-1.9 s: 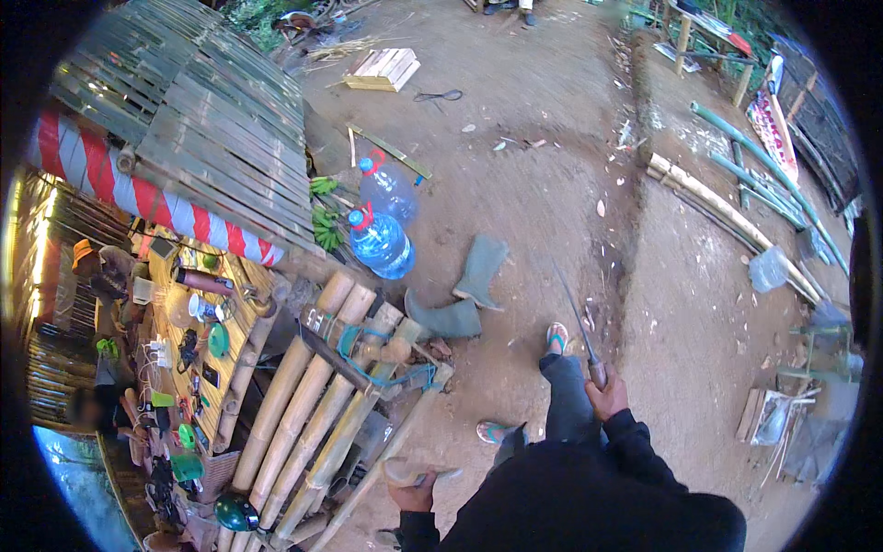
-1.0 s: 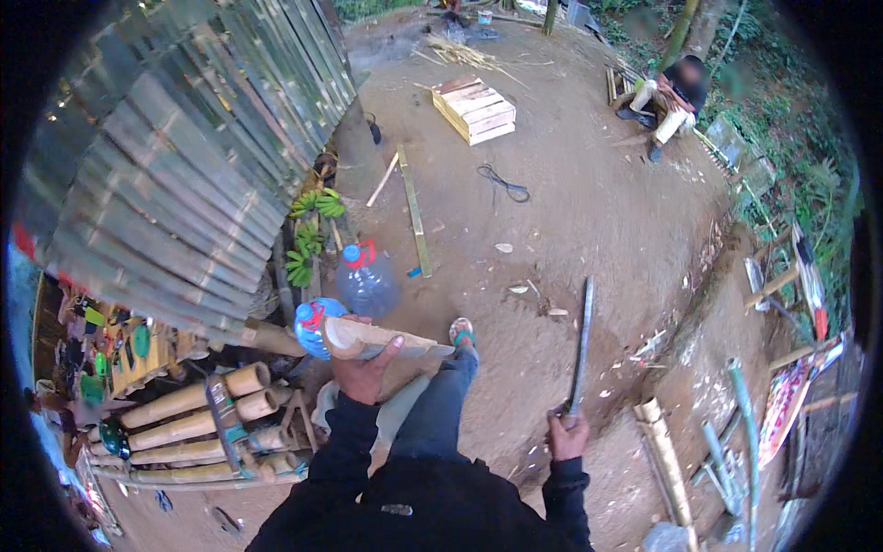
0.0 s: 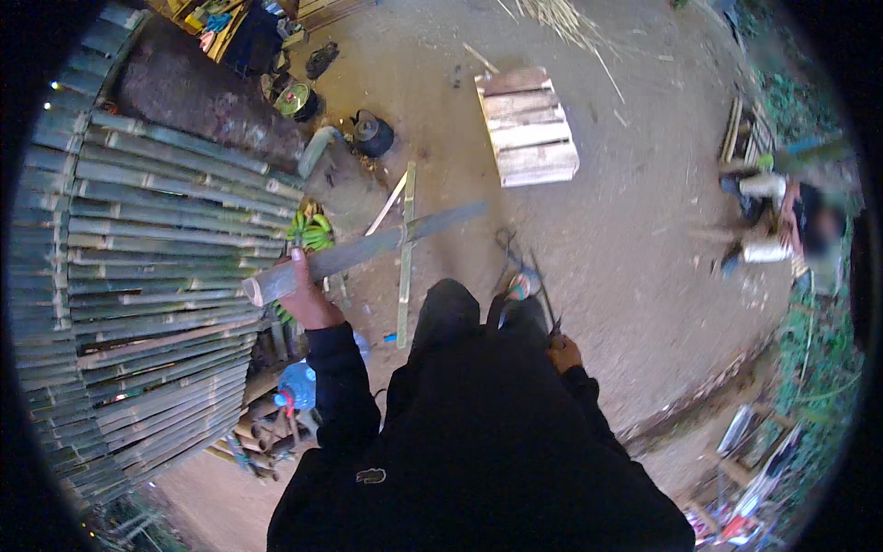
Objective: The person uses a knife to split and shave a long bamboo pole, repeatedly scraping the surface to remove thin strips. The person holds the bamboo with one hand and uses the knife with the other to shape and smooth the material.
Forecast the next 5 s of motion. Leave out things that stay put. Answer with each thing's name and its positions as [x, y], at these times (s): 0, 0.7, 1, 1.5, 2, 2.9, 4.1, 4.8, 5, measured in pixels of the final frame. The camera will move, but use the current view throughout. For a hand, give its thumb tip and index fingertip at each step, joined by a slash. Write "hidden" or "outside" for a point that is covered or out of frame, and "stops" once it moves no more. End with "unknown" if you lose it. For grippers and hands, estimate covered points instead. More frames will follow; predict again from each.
split bamboo half-pole: [366, 248] [360, 14] [345, 5] [365, 31] [380, 60] [390, 63] [400, 53] [398, 59] [399, 62]
long machete knife: [545, 293] [557, 82] [501, 12] [426, 11] [414, 47] [397, 49] [421, 67] [428, 76] [430, 78]
left hand: [295, 253]/[296, 251] [373, 8]/[352, 17] outside/[331, 12] [355, 34]/[348, 42] [359, 61]/[362, 69] [373, 68]/[366, 80] [391, 53]/[377, 63] [383, 57]/[368, 68] [379, 64]/[370, 73]
right hand: [546, 348]/[556, 340] [560, 116]/[568, 120] [521, 28]/[526, 16] [452, 5]/[454, 6] [434, 41]/[435, 42] [426, 46]/[425, 47] [443, 68]/[441, 69] [459, 82]/[461, 82] [444, 79]/[444, 79]

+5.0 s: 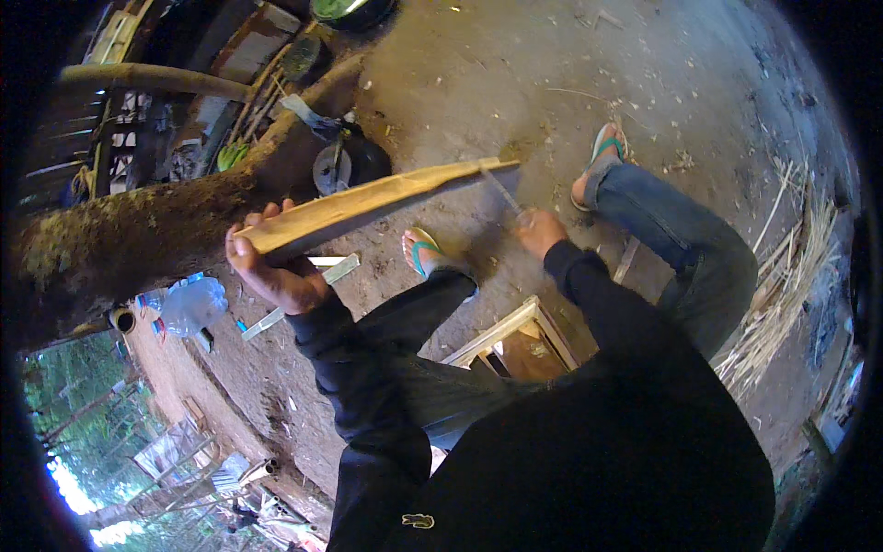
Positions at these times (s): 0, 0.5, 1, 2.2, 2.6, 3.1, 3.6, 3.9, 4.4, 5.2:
split bamboo half-pole: [375, 200] [370, 218] [366, 215] [374, 226] [375, 222] [380, 217] [355, 236] [365, 268] [374, 265] [363, 253]
long machete knife: [505, 196] [393, 261] [526, 192] [464, 234] [466, 254] [484, 201] [514, 191] [355, 250] [398, 225] [448, 198]
left hand: [238, 243]/[235, 222] [241, 282]/[233, 264] [243, 285]/[230, 246] [270, 307]/[237, 251] [257, 302]/[232, 252] [248, 294]/[229, 246] [247, 310]/[213, 256] [269, 346]/[242, 307] [275, 350]/[248, 311] [249, 353]/[229, 331]
right hand: [515, 231]/[522, 225] [480, 284]/[482, 270] [540, 227]/[547, 225] [497, 269]/[502, 253] [496, 278]/[498, 265] [529, 245]/[533, 239] [521, 236]/[532, 239] [451, 307]/[456, 289] [503, 262]/[505, 249] [500, 246]/[503, 229]

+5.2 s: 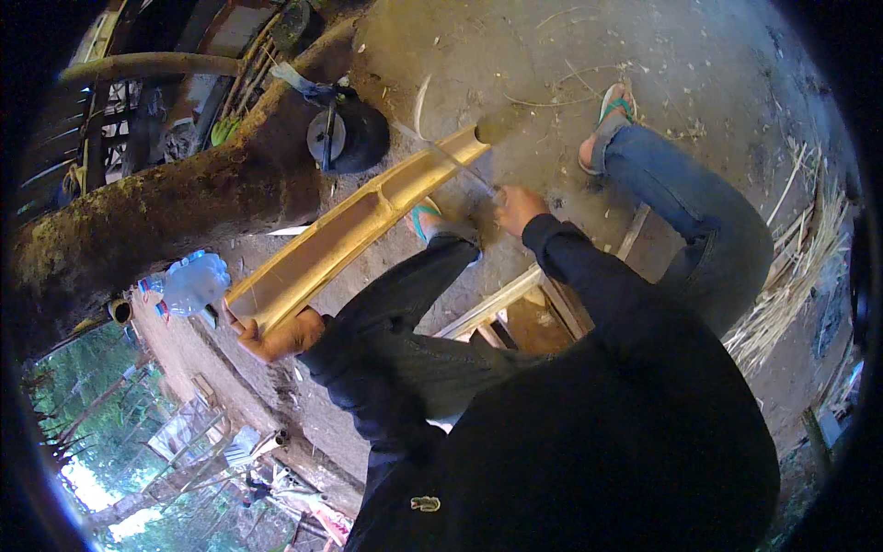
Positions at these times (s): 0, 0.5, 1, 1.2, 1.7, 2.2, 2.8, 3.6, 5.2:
split bamboo half-pole: [359, 221] [358, 217] [342, 160] [451, 52] [517, 123] [447, 202] [391, 220] [385, 209] [374, 174]
long machete knife: [448, 160] [511, 163] [505, 56] outside [599, 49] [562, 150] [377, 219] [492, 186] [461, 149]
left hand: [244, 332]/[224, 311] [229, 317]/[218, 282] [83, 186]/[155, 68] unknown
right hand: [504, 210]/[506, 192] [524, 192]/[534, 194] [478, 203]/[481, 168] [519, 126]/[529, 130] [568, 45]/[562, 58] [551, 181]/[550, 184] [477, 285]/[489, 259] [504, 223]/[509, 211] [520, 180]/[524, 169]

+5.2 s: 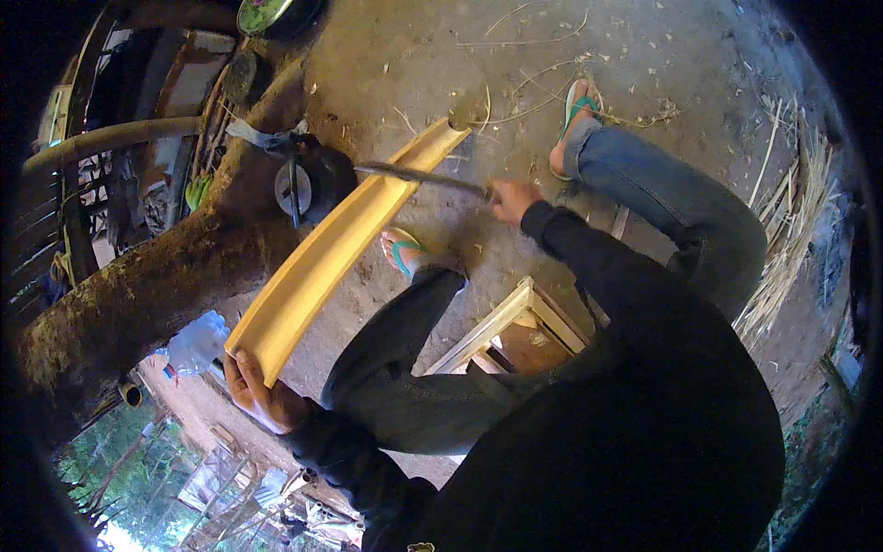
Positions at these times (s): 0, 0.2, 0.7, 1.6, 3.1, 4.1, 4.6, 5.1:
split bamboo half-pole: [338, 237] [339, 236] [335, 231] [322, 239] [326, 229] [317, 242] [316, 258] [320, 252]
long machete knife: [428, 179] [441, 157] [486, 145] [354, 277] [356, 241] [477, 148] [393, 234] [450, 168]
left hand: [235, 357]/[240, 338] [231, 353]/[235, 334] [225, 346]/[231, 325] [222, 344]/[225, 320] [209, 344]/[218, 326] [207, 351]/[209, 330] [217, 359]/[214, 336] [215, 361]/[209, 334]
right hand: [493, 201]/[495, 188] [496, 193]/[499, 182] [511, 171]/[520, 172] [447, 272]/[450, 254] [443, 251]/[448, 237] [494, 184]/[502, 184] [470, 272]/[471, 258] [497, 222]/[501, 207]

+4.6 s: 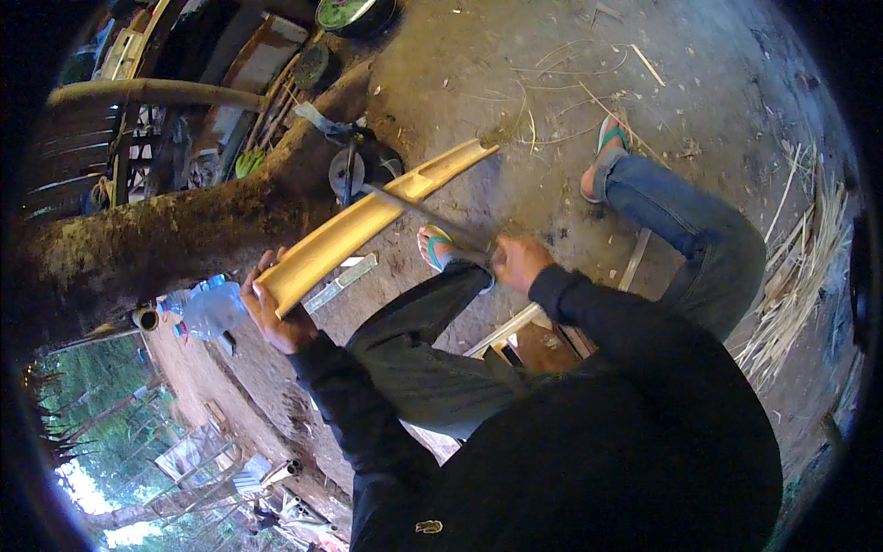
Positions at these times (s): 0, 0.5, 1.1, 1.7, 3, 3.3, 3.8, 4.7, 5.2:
split bamboo half-pole: [370, 217] [374, 212] [369, 204] [383, 223] [385, 222] [388, 227] [388, 223] [393, 234] [388, 226]
long machete knife: [435, 221] [492, 176] [528, 177] [448, 184] [507, 183] [486, 167] [497, 172] [459, 190] [525, 161]
left hand: [255, 285]/[257, 266] [254, 284]/[254, 261] [245, 269]/[246, 248] [268, 298]/[276, 269] [267, 302]/[271, 274] [280, 317]/[278, 286] [272, 312]/[271, 285] [284, 330]/[285, 301] [271, 319]/[267, 282]
right hand: [498, 265]/[501, 253] [528, 229]/[532, 217] [542, 213]/[549, 216] [495, 235]/[499, 228] [520, 211]/[524, 201] [516, 219]/[521, 209] [529, 205]/[536, 203] [526, 228]/[530, 218] [542, 207]/[544, 202]

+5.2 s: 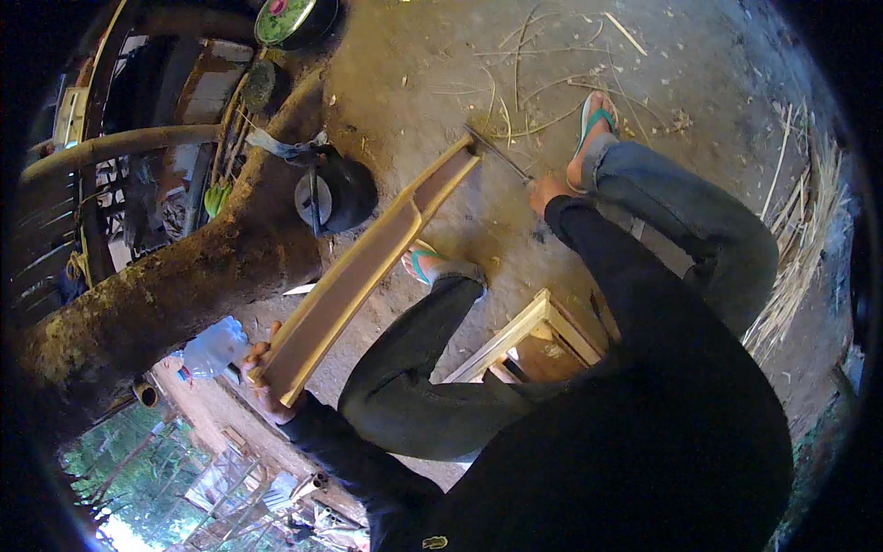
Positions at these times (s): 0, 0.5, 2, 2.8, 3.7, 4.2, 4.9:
split bamboo half-pole: [362, 266] [360, 246] [355, 243] [352, 243] [346, 221] [347, 220] [275, 331]
long machete knife: [502, 156] [409, 224] [499, 157] [468, 178] [436, 218] [461, 180] [511, 175]
left hand: [261, 390]/[249, 351] [253, 361]/[254, 328] [249, 357]/[245, 323] [239, 349]/[245, 317] [218, 324]/[219, 298] [221, 327]/[224, 305] [97, 363]/[132, 307]
right hand: [527, 204]/[528, 198] [484, 249]/[486, 238] [523, 190]/[528, 189] [517, 228]/[519, 211] [491, 250]/[494, 236] [520, 205]/[526, 200] [451, 254]/[435, 178]

